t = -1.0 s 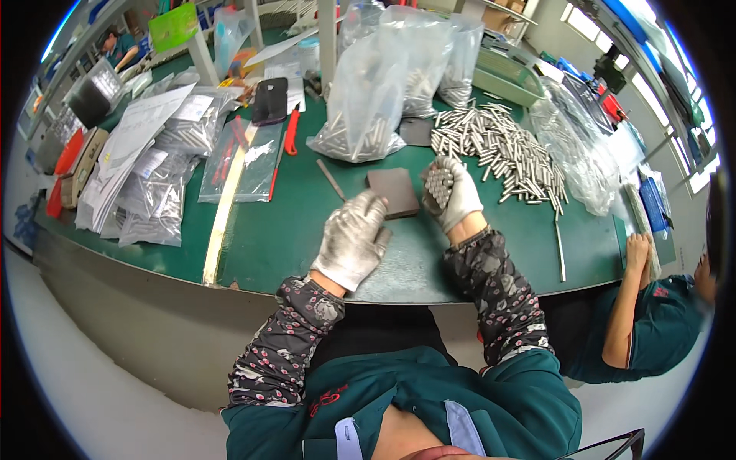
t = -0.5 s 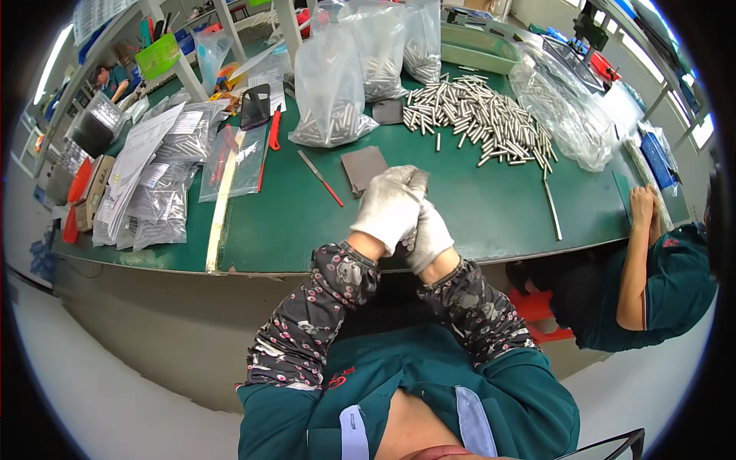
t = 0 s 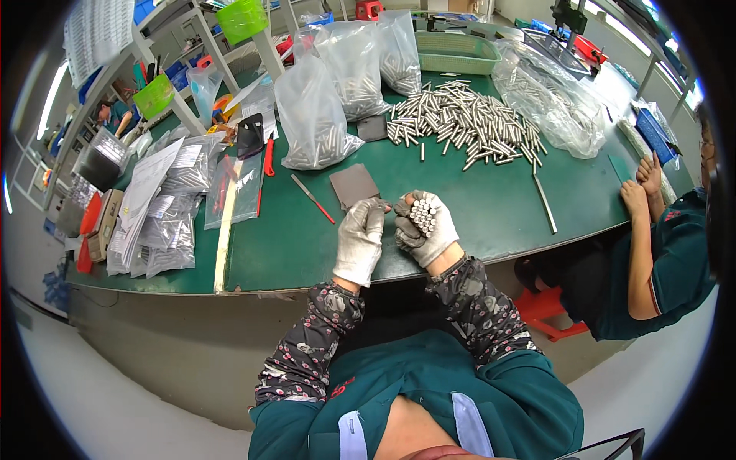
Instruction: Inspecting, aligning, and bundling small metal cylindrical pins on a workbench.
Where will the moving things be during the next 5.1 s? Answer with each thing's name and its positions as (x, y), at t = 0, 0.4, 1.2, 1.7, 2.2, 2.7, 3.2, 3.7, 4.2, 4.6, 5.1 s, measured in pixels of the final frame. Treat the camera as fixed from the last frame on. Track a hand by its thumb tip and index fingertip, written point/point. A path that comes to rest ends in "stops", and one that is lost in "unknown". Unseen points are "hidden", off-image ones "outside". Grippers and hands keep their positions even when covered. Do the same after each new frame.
bundle of small metal pins: (422, 215) (420, 219) (368, 235) (370, 238) (356, 230) (291, 62) hidden hidden hidden hidden hidden
left hand: (378, 209)/(383, 209) (383, 215)/(387, 208) (384, 256)/(379, 222) (386, 262)/(380, 223) (378, 249)/(370, 216) (299, 84)/(299, 59) (287, 86)/(294, 52) (320, 246)/(313, 229) (322, 242)/(312, 228) (323, 243)/(313, 230) (311, 241)/(307, 229)
right hand: (417, 191)/(414, 201) (416, 191)/(413, 201) (390, 201)/(394, 203) (370, 203)/(368, 206) (386, 207)/(389, 207) (404, 214)/(410, 216) (403, 219)/(411, 217) (398, 212)/(405, 212) (480, 437)/(485, 430) outside (554, 266)/(556, 252)

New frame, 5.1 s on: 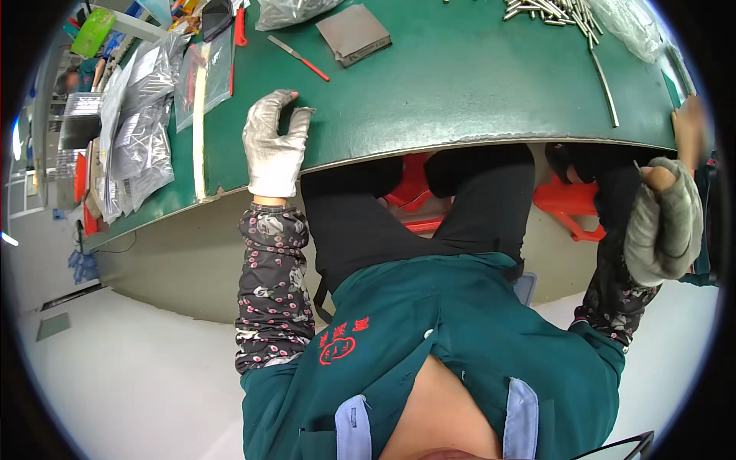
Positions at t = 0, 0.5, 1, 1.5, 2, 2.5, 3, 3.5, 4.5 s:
left hand: (300, 110)/(292, 94) (294, 114)/(290, 97) (282, 125)/(280, 101) (310, 128)/(288, 117) (313, 135)/(291, 116) (313, 136)/(294, 115) (306, 135)/(295, 111) (310, 123)/(300, 107) (311, 109)/(302, 98)
right hand: (642, 177)/(652, 161) (602, 159)/(613, 153) (502, 166)/(501, 167) (480, 170)/(481, 171) (572, 28)/(564, 26) outside (529, 120)/(518, 121) (532, 180)/(510, 181) (538, 219)/(524, 227)

